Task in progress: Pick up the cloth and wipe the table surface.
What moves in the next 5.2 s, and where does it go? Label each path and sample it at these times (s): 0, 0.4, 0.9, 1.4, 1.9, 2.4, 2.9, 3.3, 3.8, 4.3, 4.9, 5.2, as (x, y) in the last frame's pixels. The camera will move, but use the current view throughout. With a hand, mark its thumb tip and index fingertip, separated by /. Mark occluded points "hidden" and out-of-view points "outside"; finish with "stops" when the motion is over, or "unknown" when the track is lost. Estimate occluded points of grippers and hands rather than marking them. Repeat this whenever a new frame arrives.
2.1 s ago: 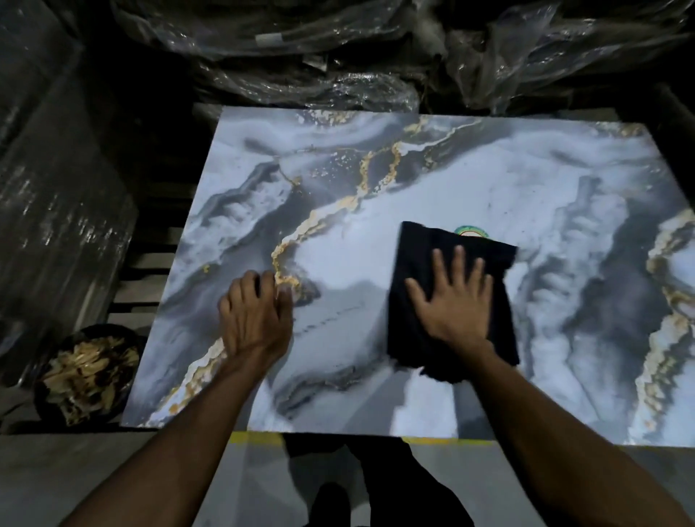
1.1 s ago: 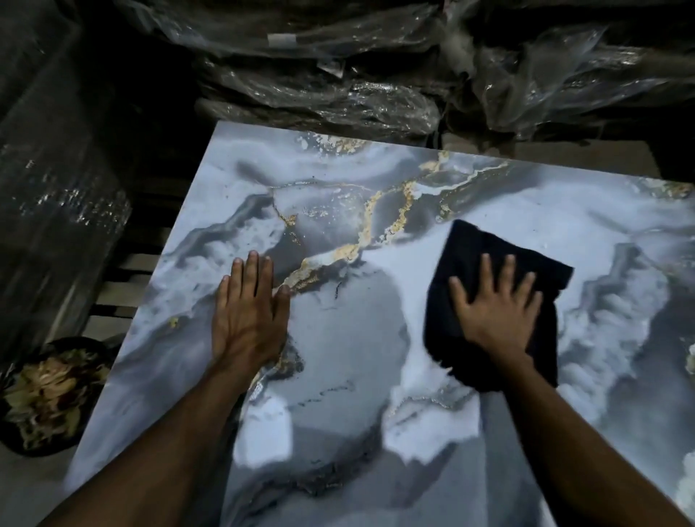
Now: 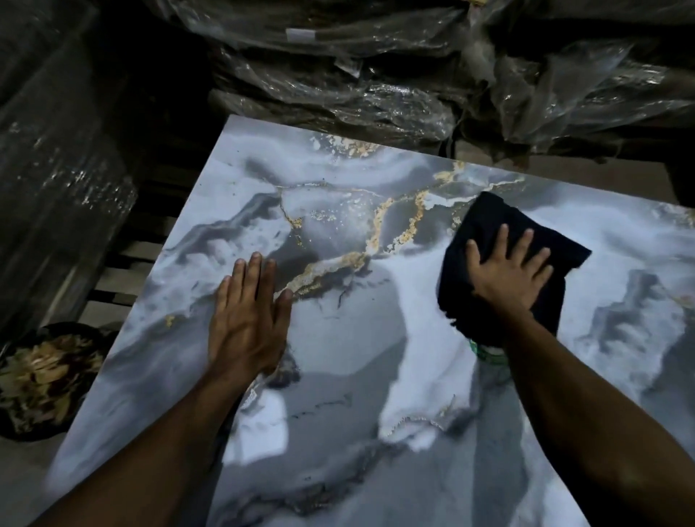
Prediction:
dark navy cloth: (508, 269) (359, 255) (553, 264) (375, 200) (521, 213) (372, 200) (411, 187) (365, 238) (375, 311) (408, 356) (299, 342) (411, 394)
left hand: (283, 293)/(267, 262) (280, 292)/(266, 263) (303, 237)/(284, 220) (298, 237)/(283, 220) (302, 234)/(285, 221) (297, 235)/(284, 219) (299, 234)/(284, 214) (294, 229)/(282, 227) (139, 272)/(132, 254) (159, 282)/(151, 262) (158, 278)/(152, 263) (164, 279)/(156, 270)
right hand: (471, 245)/(506, 230) (317, 244)/(338, 211) (516, 240)/(552, 230) (338, 186)/(361, 158) (488, 189)/(519, 178) (336, 189)/(353, 159) (373, 174)/(395, 150) (325, 229)/(337, 198) (332, 293)/(369, 267) (372, 331)/(413, 309) (259, 322)/(295, 287) (369, 362)/(416, 339)

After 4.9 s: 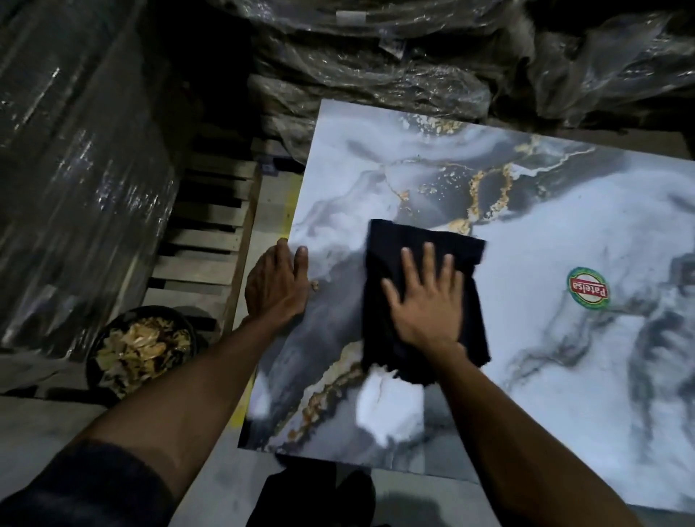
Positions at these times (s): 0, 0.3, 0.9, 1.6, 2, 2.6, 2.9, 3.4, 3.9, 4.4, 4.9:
dark navy cloth: (424, 300) (529, 337) (513, 370) (509, 417) (413, 421) (464, 419) (333, 393) (442, 363) (421, 350) (382, 261) (472, 260)
left hand: (301, 249)/(280, 238) (304, 250)/(284, 244) (292, 254)/(284, 255) (213, 388)/(222, 400) (243, 492)/(245, 521) (240, 464)/(247, 482) (228, 414)/(230, 438) (235, 329)/(249, 344) (269, 266)/(279, 284) (290, 246)/(290, 257) (294, 246)/(290, 261)
right hand: (389, 284)/(410, 253) (491, 312)/(521, 293) (475, 344)/(506, 320) (471, 396)/(502, 362) (370, 407)/(397, 364) (419, 404)/(447, 365) (287, 390)/(310, 344) (400, 341)/(432, 312) (383, 330)/(414, 303) (343, 240)/(374, 213) (435, 237)/(472, 223)

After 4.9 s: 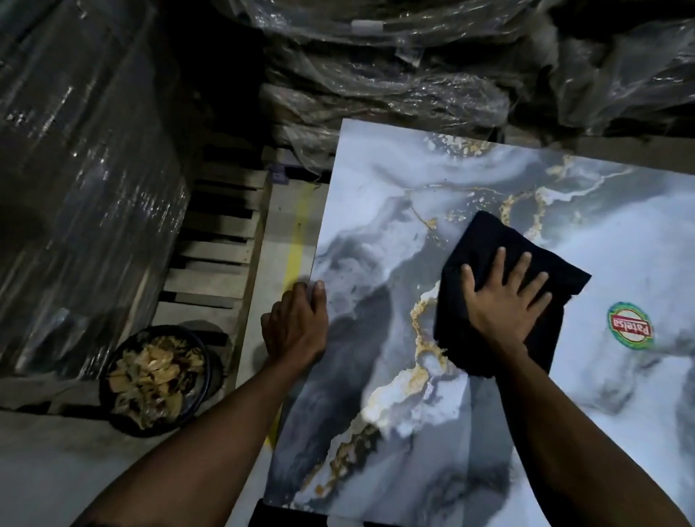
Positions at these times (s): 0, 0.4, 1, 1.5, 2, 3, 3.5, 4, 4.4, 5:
dark navy cloth: (505, 294) (399, 220) (453, 174) (449, 178) (368, 156) (332, 336) outside (466, 447) (323, 471) (449, 448)
left hand: (318, 283)/(311, 293) (315, 280)/(306, 301) (317, 279)/(296, 299) (314, 281)/(298, 310) (311, 284)/(301, 313) outside outside outside outside (366, 445)/(335, 410)
right hand: (466, 270)/(504, 253) (362, 209)/(386, 180) (417, 166)/(441, 143) (412, 172)/(431, 146) (333, 159)/(329, 143) (283, 363)/(305, 334) outside (440, 429)/(452, 390) (271, 482)/(262, 430) (396, 437)/(411, 382)

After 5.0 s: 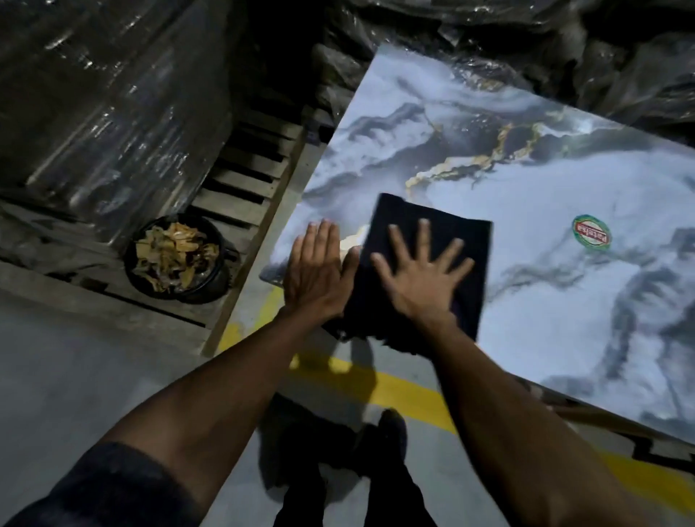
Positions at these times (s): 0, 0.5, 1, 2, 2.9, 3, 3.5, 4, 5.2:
dark navy cloth: (418, 276) (520, 315) (693, 382) outside outside outside outside outside outside
left hand: (352, 245)/(330, 241) (362, 246)/(328, 222) (611, 330)/(575, 299) (659, 350)/(617, 317) outside outside outside outside outside
right hand: (377, 255)/(397, 223) (493, 293)/(506, 266) (678, 352)/outside outside outside outside outside outside outside

